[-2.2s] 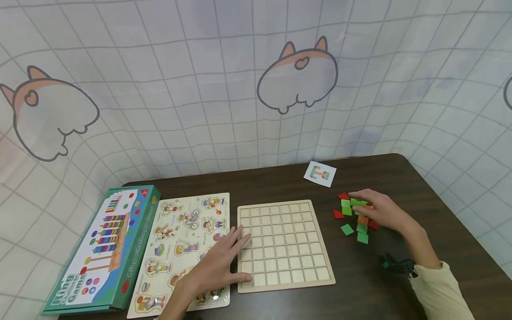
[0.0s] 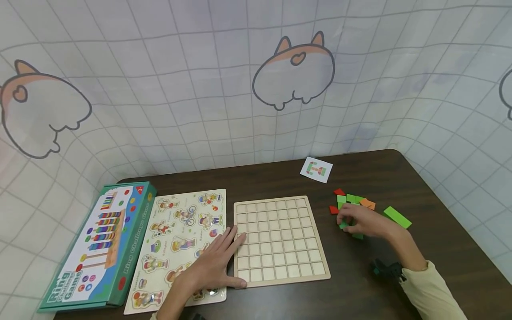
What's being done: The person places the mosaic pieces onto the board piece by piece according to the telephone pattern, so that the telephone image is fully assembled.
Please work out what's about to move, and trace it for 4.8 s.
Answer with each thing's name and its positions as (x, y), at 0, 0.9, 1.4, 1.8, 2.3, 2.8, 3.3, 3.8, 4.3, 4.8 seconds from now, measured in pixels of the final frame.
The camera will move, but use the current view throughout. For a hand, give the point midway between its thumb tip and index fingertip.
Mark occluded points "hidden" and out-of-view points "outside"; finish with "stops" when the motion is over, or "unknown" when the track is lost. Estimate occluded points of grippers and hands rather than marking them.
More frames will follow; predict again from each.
green square tile: (343, 226) (327, 217) (269, 252) (268, 255) (268, 261) stops
right hand: (337, 225) (321, 217) (267, 249) (267, 252) (265, 259) (264, 260) (264, 261) (308, 232) (352, 209) (369, 211)

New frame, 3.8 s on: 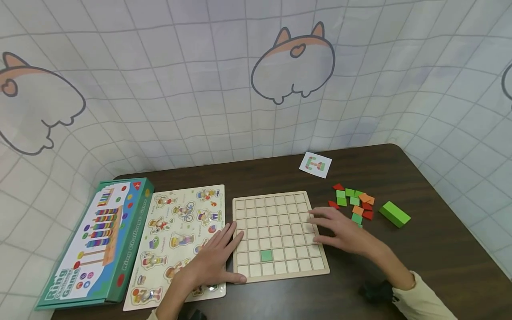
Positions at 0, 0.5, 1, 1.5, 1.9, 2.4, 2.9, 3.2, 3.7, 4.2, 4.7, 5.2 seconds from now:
green square tile: (357, 228) (357, 228) (357, 228) (357, 228) (357, 228) (357, 228) (353, 233) (354, 233) (351, 230) (298, 240) (277, 255) (277, 253)
right hand: (307, 228) (352, 205) (368, 206) (365, 202) (358, 211) (352, 223) (345, 229) (346, 230) (344, 230) (297, 239) (275, 255) (273, 257)

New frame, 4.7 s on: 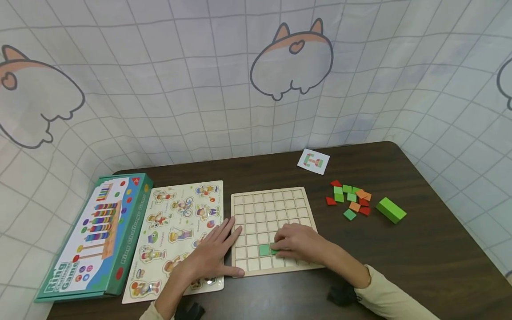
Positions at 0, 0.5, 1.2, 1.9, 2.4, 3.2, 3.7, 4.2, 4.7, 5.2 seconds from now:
green square tile: (350, 214) (350, 214) (350, 214) (350, 214) (346, 217) (337, 215) (292, 245) (286, 246) stops
right hand: (273, 249) (271, 252) (274, 248) (348, 201) (344, 217) (335, 216) (291, 245) (286, 249) (287, 246) (330, 205)

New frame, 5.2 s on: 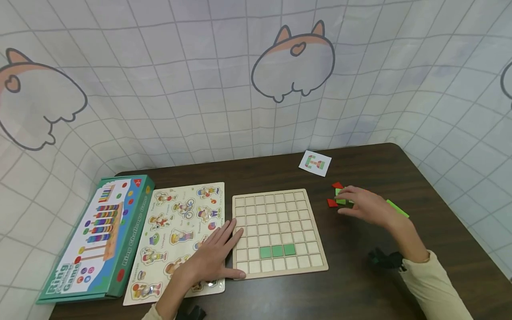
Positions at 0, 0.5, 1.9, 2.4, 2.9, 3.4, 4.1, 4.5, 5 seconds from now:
lime green square tile: (341, 201) (341, 200) (285, 231) (289, 226) (286, 222) (262, 207) stops
right hand: (331, 207) (341, 202) (286, 229) (289, 225) (286, 222) (262, 206) stops

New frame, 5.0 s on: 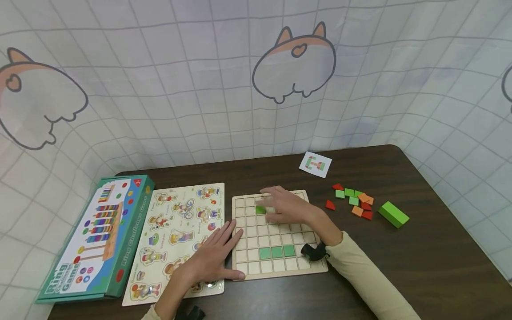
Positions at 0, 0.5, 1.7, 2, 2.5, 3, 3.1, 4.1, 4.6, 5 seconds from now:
lime green square tile: (349, 192) hidden (347, 192) (342, 181) (277, 206) (270, 209) stops
right hand: (262, 207) (331, 192) (343, 194) (338, 184) (277, 205) (269, 208) (269, 209) (351, 188) (352, 195) (350, 193)

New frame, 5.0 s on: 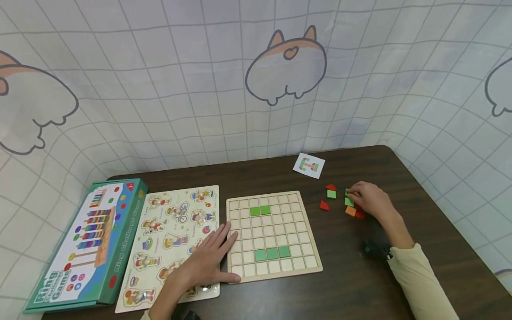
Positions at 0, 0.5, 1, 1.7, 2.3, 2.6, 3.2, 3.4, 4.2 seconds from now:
lime green square tile: (349, 192) (348, 191) (316, 188) (275, 208) stops
right hand: (343, 193) (342, 193) (312, 189) (275, 209) (273, 210) (273, 210) (295, 199) (322, 195) (328, 202)

